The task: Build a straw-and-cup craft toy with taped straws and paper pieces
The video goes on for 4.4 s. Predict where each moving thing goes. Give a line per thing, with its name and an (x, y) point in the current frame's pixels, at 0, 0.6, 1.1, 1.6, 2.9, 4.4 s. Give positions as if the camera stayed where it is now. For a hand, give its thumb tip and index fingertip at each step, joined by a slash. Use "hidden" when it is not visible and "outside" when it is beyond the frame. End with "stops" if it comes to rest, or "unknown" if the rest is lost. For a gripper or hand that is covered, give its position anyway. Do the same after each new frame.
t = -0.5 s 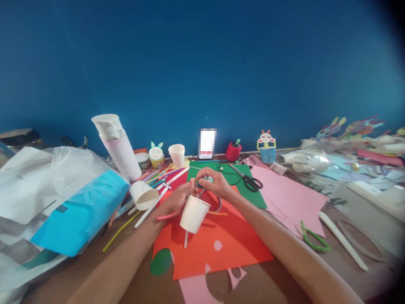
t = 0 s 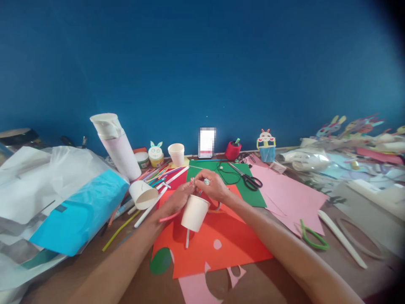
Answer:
white paper cup with straws: (195, 214) (195, 213) (195, 213) (194, 217) (178, 214) (182, 210)
roll of clear tape: (206, 180) (206, 180) hidden hidden (207, 178) (202, 169)
left hand: (198, 184)/(195, 191) (198, 184)/(196, 190) (198, 183)/(197, 191) (197, 184)/(197, 196) (188, 187)/(187, 194) (187, 180)/(188, 189)
right hand: (197, 181)/(196, 185) (194, 182)/(196, 184) (199, 178)/(198, 183) (197, 179)/(199, 184) (212, 175)/(210, 178) (209, 171)/(204, 170)

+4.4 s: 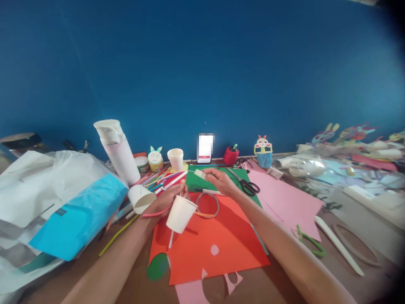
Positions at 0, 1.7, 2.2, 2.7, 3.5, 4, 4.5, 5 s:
roll of clear tape: (201, 174) (191, 183) (190, 183) (189, 182) (190, 179) (191, 178) (192, 181) (192, 182)
left hand: (186, 184)/(187, 193) (186, 184)/(182, 192) (188, 186)/(185, 193) (187, 185)/(185, 191) (186, 184)/(184, 189) (186, 183)/(184, 187) (184, 180)/(190, 183) (188, 183)/(189, 180)
right hand: (208, 175)/(203, 175) (198, 185)/(194, 186) (196, 189)/(192, 186) (195, 189)/(192, 184) (204, 174)/(197, 173) (197, 183)/(194, 179) (199, 186)/(194, 178) (197, 187)/(194, 176)

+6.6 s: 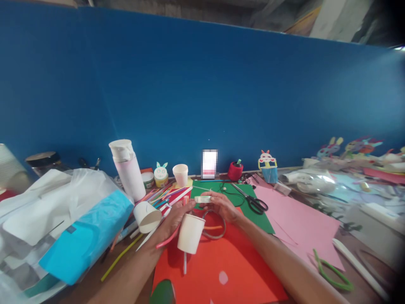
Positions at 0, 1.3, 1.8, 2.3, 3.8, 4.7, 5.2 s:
left hand: (196, 203)/(194, 209) (196, 204)/(195, 211) (195, 205)/(193, 215) (195, 208)/(191, 217) (196, 207)/(191, 219) (194, 202)/(196, 212) (192, 201)/(187, 217)

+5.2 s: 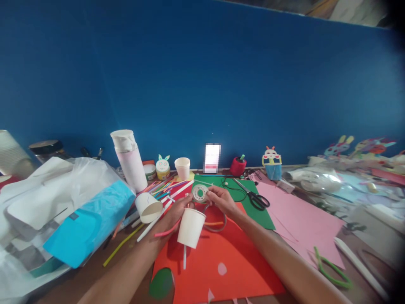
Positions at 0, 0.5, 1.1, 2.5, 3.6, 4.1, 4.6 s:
right hand: (208, 192)/(204, 194) (204, 200)/(202, 196) (204, 202)/(203, 197) (204, 205)/(199, 199) (206, 205)/(200, 199) (204, 202)/(202, 200) (204, 202)/(204, 202)

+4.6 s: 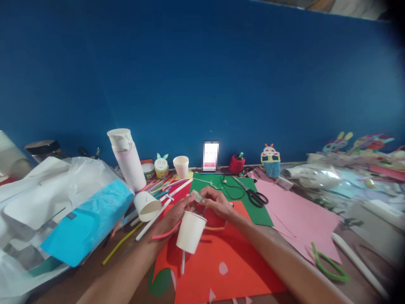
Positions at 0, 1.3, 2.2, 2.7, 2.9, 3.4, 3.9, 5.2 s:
left hand: (194, 194)/(190, 209) (195, 193)/(191, 208) (197, 195)/(190, 209) (197, 195)/(191, 209) (196, 195)/(190, 210) (197, 195)/(190, 210) (197, 195)/(191, 210) (192, 189)/(198, 200)
right hand: (202, 201)/(203, 200) (203, 201)/(202, 202) (206, 202)/(201, 202) (207, 204)/(201, 202) (206, 202)/(201, 202) (207, 203)/(201, 202) (208, 203)/(201, 202) (202, 198)/(199, 192)

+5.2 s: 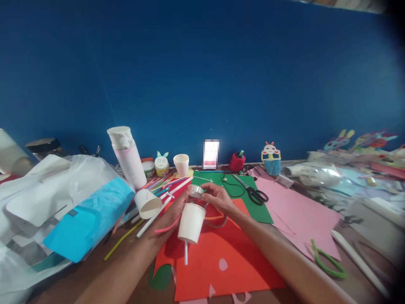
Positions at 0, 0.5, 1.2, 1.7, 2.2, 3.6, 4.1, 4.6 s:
right hand: (202, 196)/(199, 190) (205, 195)/(202, 192) (206, 197)/(203, 195) (204, 198)/(202, 195) (209, 199)/(205, 198) (208, 197)/(202, 197) (207, 197)/(202, 196) (205, 193)/(201, 192)

